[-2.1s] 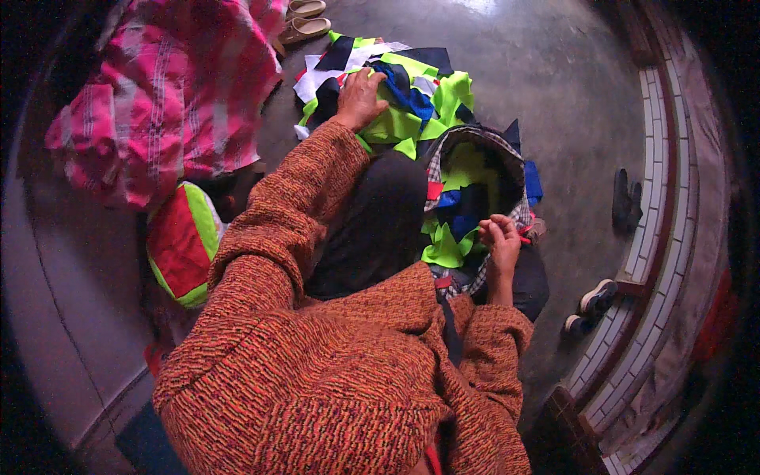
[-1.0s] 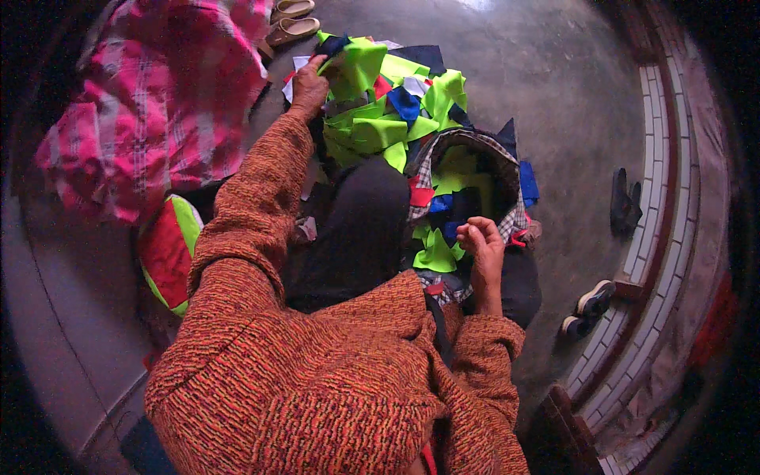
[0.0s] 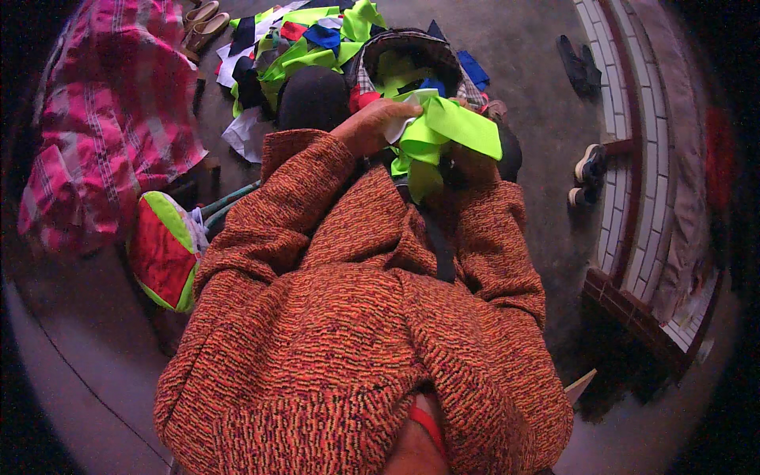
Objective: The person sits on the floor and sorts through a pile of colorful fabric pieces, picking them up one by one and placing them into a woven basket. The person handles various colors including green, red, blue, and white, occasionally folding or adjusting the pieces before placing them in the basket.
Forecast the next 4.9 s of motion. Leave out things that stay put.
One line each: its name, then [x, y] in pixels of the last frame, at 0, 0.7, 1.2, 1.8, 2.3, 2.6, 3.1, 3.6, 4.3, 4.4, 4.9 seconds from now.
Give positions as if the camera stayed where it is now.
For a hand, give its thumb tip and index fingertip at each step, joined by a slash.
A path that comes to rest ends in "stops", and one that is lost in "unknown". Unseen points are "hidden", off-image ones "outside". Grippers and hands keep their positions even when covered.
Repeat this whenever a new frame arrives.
bunch of neon green and white fabric scraps: [437, 131] [443, 101] [436, 102] [425, 107] [444, 102] [448, 104] [469, 108] [392, 123] stops
bunch of neon green fabric scraps: hidden hidden hidden hidden hidden hidden hidden hidden [271, 55] [271, 55] [301, 63]
left hand: [419, 111]/[428, 118] [415, 94]/[422, 103] [413, 110]/[417, 92] [416, 101]/[425, 89] [406, 100]/[411, 80] [398, 93]/[403, 70] [373, 88]/[372, 65] [382, 95]/[373, 79] [277, 24]/[271, 17] [257, 39]/[251, 33] [298, 79]/[283, 61]
right hand: [454, 114]/[447, 102] [481, 98]/[464, 90] [469, 98]/[459, 92] [441, 106]/[441, 94] [476, 100]/[471, 87] [487, 100]/[485, 88] [503, 101]/[507, 91] [451, 110]/[458, 93] [436, 113]/[434, 107] [432, 113]/[430, 106] [417, 121]/[415, 117]

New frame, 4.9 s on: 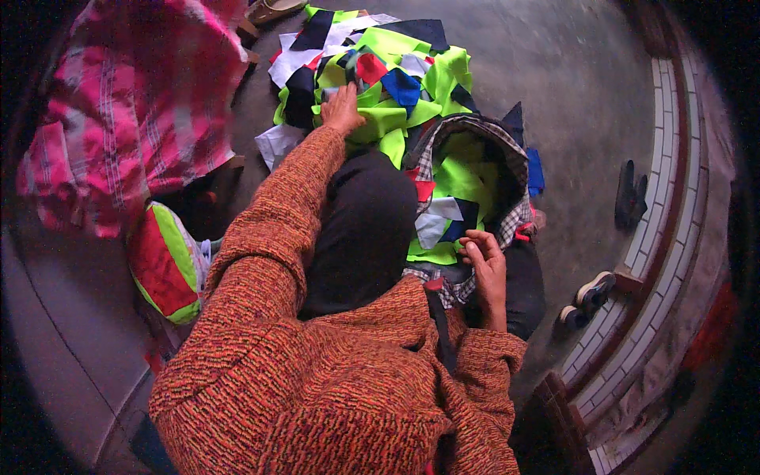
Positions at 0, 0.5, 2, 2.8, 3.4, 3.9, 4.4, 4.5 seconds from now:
bunch of neon green fabric scraps: [375, 114] [369, 97] [488, 288] [476, 276] [469, 275] [472, 281] [473, 273] [470, 272]
bunch of pale gray fabric scraps: hidden hidden [453, 214] [451, 199] [442, 196] [431, 187] stops
dark green fabric scrap: hidden hidden [440, 223] [432, 207] [426, 203] [423, 200] stops
left hand: [363, 117]/[354, 89] [341, 105]/[330, 85] [484, 237]/[497, 242] [474, 254]/[479, 239] [473, 249]/[477, 227] [472, 236]/[473, 217] [471, 227]/[473, 213] [471, 226]/[474, 212]
right hand: [470, 243]/[469, 235] [471, 236]/[470, 227] [496, 263]/[530, 232] [508, 249]/[513, 238] [505, 244]/[501, 231] [519, 252]/[520, 237] [494, 255]/[498, 243] [477, 256]/[491, 244]

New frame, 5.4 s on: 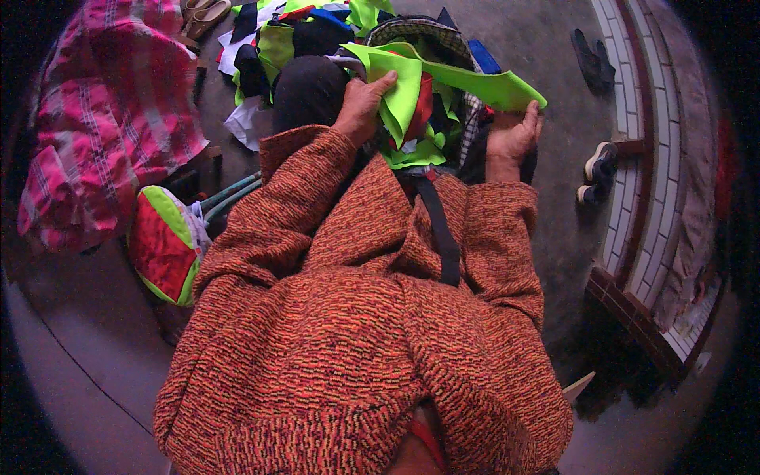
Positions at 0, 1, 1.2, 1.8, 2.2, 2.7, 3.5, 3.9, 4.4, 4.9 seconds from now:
bunch of neon green fabric scraps: [416, 83] [439, 91] [471, 85] hidden hidden hidden hidden hidden hidden hidden
bunch of pale gray fabric scraps: [349, 64] [391, 66] [399, 76] [413, 79] [427, 88] [445, 80] [387, 67] [387, 63] [438, 80] [451, 77]
dark green fabric scrap: hidden [357, 76] [353, 76] [358, 75] [363, 75] [361, 75] hidden hidden [386, 69] [389, 71]
left hand: [396, 75]/[393, 73] [405, 71]/[417, 71] [402, 75]/[406, 75] [413, 83]/[418, 81] [425, 114]/[431, 96] [414, 101]/[421, 79] [380, 70]/[375, 56] [395, 79]/[390, 60] [434, 110]/[437, 78] [436, 103]/[431, 88]
right hand: [538, 104]/[531, 95] [477, 86]/[475, 79] [502, 91]/[502, 85] [420, 114]/[453, 68] [449, 95]/[447, 81] [491, 89]/[486, 78] [534, 100]/[525, 88] [441, 95]/[465, 69] [441, 94]/[443, 84] [473, 86]/[456, 73]

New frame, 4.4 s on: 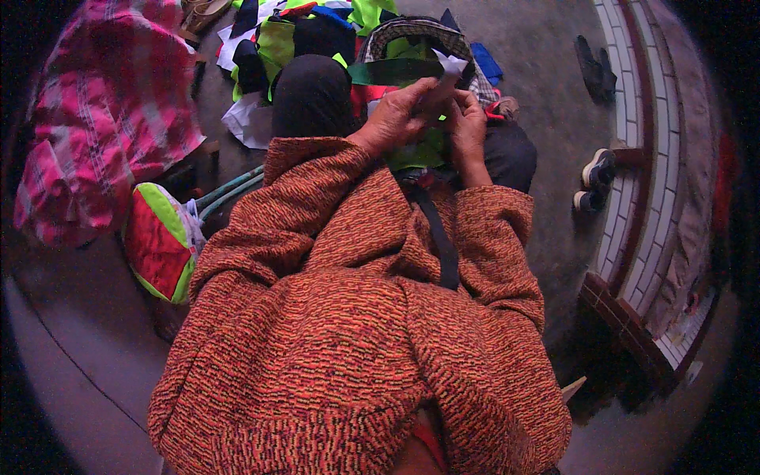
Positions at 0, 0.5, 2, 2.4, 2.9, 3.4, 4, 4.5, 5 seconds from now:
bunch of pale gray fabric scraps: [442, 85] [458, 83] [404, 65] stops
dark green fabric scrap: [389, 72] [394, 75] [387, 64] [434, 91] [429, 97] [405, 97] stops
small red fabric scrap: [373, 95] [373, 95] [373, 95] [373, 95] [373, 95] [371, 89] [368, 105] [416, 105] [414, 105]
left hand: [436, 115]/[440, 82] [438, 108]/[433, 92] [417, 85]/[417, 76] [438, 146]/[444, 129] [416, 167]/[418, 151] [380, 104]/[361, 89] [354, 106]/[348, 103] [417, 116]/[409, 99] [321, 12]/outside
right hand: [443, 98]/[445, 88] [476, 91]/[459, 77] [474, 89]/[468, 86] [454, 95]/[448, 93] [446, 106]/[451, 100] [449, 103]/[449, 95] [478, 103]/[476, 98] [468, 97]/[464, 92] [460, 97]/[458, 93]

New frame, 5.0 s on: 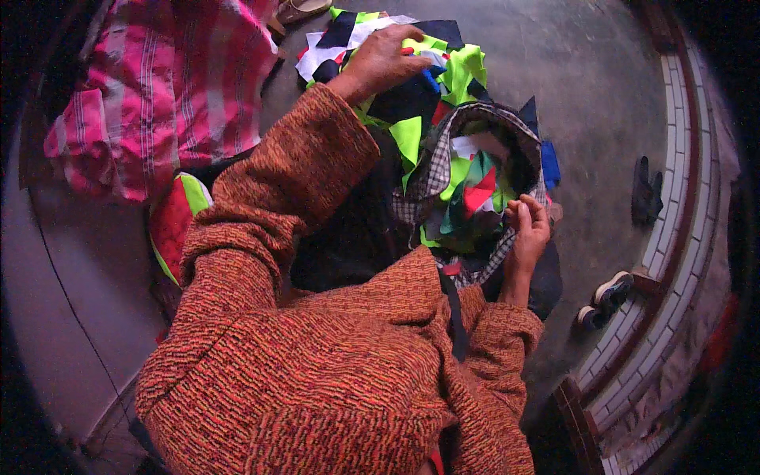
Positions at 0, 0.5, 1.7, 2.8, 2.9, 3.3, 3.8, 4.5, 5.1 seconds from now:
bunch of black and neon green fabric scraps: [401, 102] [403, 96] [545, 171] [511, 211] [511, 211] [515, 201] [524, 193] [527, 194] [519, 187]
left hand: [427, 68]/[420, 44] [390, 100]/[385, 78] [479, 142]/[488, 118] [517, 215]/[520, 192] [508, 209]/[513, 188] [485, 186]/[491, 185] [468, 145]/[483, 147] [483, 175]/[477, 174] [502, 185]/[503, 175]
right hand: [524, 203]/[523, 197] [512, 213]/[510, 207] [555, 240]/[535, 198] [525, 209]/[505, 200] [527, 211]/[505, 199] [551, 208]/[538, 192] [567, 218]/[560, 197] [577, 222]/[572, 200] [553, 205]/[550, 192]

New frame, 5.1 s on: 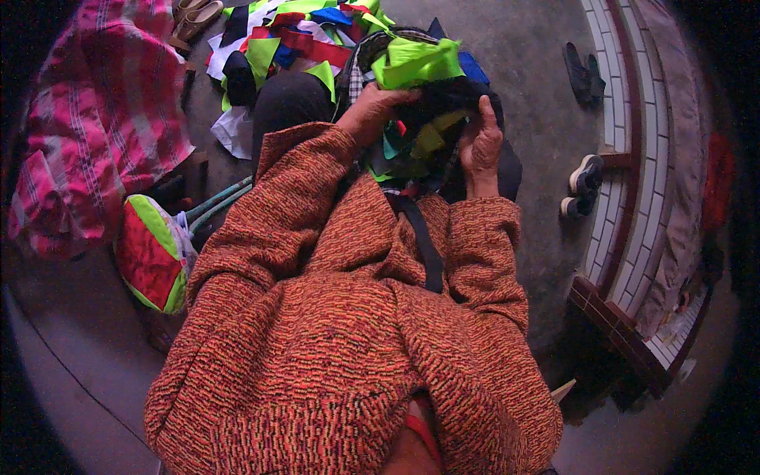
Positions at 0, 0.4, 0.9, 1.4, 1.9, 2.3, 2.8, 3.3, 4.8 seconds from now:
bunch of black and neon green fabric scraps: [433, 89] [431, 95] [434, 104] [412, 104] [403, 106] [395, 108] [401, 99] [407, 118] [389, 112]
left hand: [417, 94]/[420, 88] [393, 73]/[400, 81] [401, 78]/[398, 74] [389, 102]/[371, 81] [357, 77]/[328, 64] [363, 106]/[335, 109] [402, 127]/[406, 102] [403, 142]/[404, 137] [281, 69]/[282, 46]
right hand: [482, 100]/[476, 91] [514, 108]/[499, 96] [507, 107]/[487, 95] [442, 111]/[450, 104] [468, 105]/[476, 96] [474, 104]/[476, 97] [460, 112]/[457, 107] [451, 112]/[448, 108] [423, 119]/[420, 115]

